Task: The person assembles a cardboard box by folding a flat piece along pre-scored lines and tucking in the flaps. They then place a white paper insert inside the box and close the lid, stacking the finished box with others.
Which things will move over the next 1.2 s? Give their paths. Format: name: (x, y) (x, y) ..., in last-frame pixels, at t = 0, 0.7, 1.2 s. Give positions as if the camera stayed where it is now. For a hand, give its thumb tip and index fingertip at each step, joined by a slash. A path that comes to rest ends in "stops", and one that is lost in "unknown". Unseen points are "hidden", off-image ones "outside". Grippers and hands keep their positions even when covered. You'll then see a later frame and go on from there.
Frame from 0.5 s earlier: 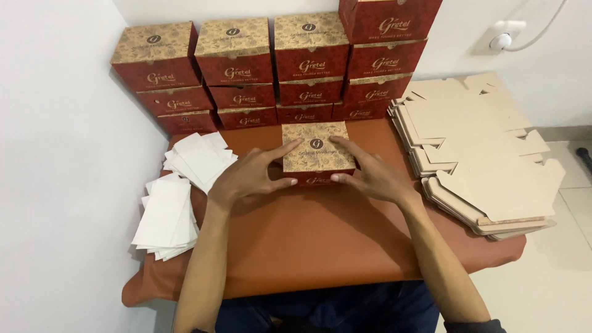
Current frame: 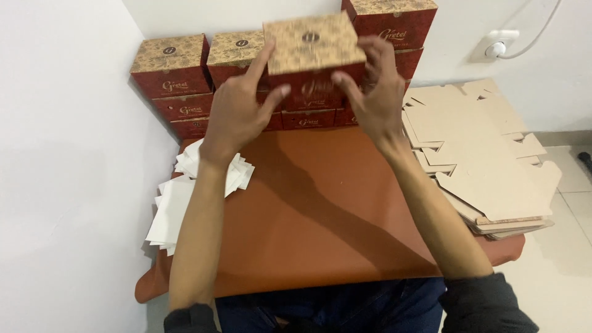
red cardboard box with patterned tan lid: (313, 57) (313, 26) (312, 24)
left hand: (291, 89)/(274, 41) (293, 44)/(280, 11) (293, 42)/(273, 7)
right hand: (331, 71)/(359, 40) (337, 33)/(349, 15) (329, 31)/(346, 3)

